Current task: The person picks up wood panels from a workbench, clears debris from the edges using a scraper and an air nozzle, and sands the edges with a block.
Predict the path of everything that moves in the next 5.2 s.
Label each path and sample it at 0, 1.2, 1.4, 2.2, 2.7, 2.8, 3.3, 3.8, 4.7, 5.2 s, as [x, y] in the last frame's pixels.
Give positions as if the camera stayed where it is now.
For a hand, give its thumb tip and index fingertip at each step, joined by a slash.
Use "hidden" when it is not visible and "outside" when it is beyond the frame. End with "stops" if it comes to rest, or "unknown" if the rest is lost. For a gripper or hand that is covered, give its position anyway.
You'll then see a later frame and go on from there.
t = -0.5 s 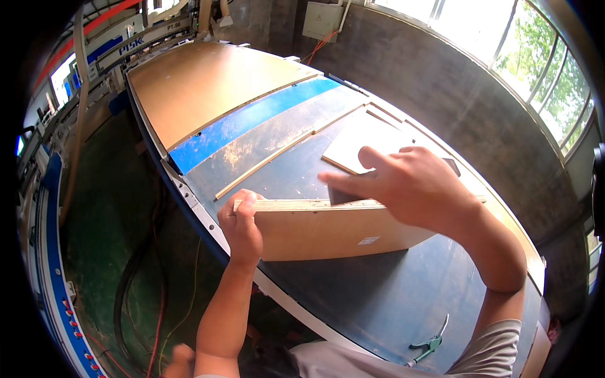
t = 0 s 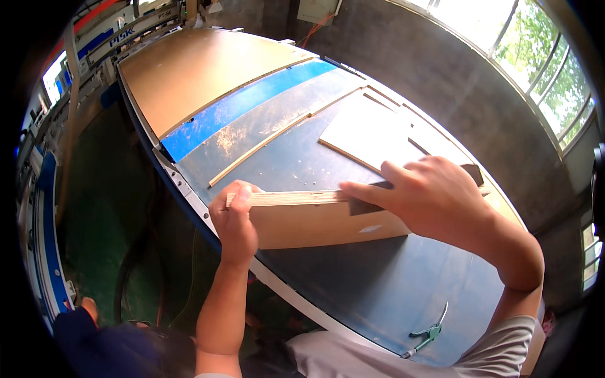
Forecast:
large plywood panel: [342, 219] [349, 220] [349, 228] [345, 221] [341, 216] [343, 214] [344, 212] [354, 211] [338, 216] [355, 225]
dark flat sanding block: [416, 189] [452, 185] [390, 196] [410, 192] [394, 181] [401, 184] [431, 176] [456, 188] [428, 202] [447, 290]
left hand: [243, 191]/[257, 199] [237, 183]/[251, 196] [238, 180]/[252, 192] [238, 169]/[253, 186] [240, 170]/[253, 185] [241, 173]/[255, 188] [237, 178]/[251, 192] [238, 183]/[252, 197] [245, 190]/[262, 201] [240, 217]/[260, 220]
right hand: [390, 199]/[354, 186] [419, 191]/[407, 175] [367, 202]/[350, 182] [383, 193]/[368, 175] [371, 188]/[339, 157] [380, 194]/[352, 165] [391, 181]/[387, 167] [437, 181]/[413, 164] [411, 197]/[378, 172] [448, 304]/[452, 279]

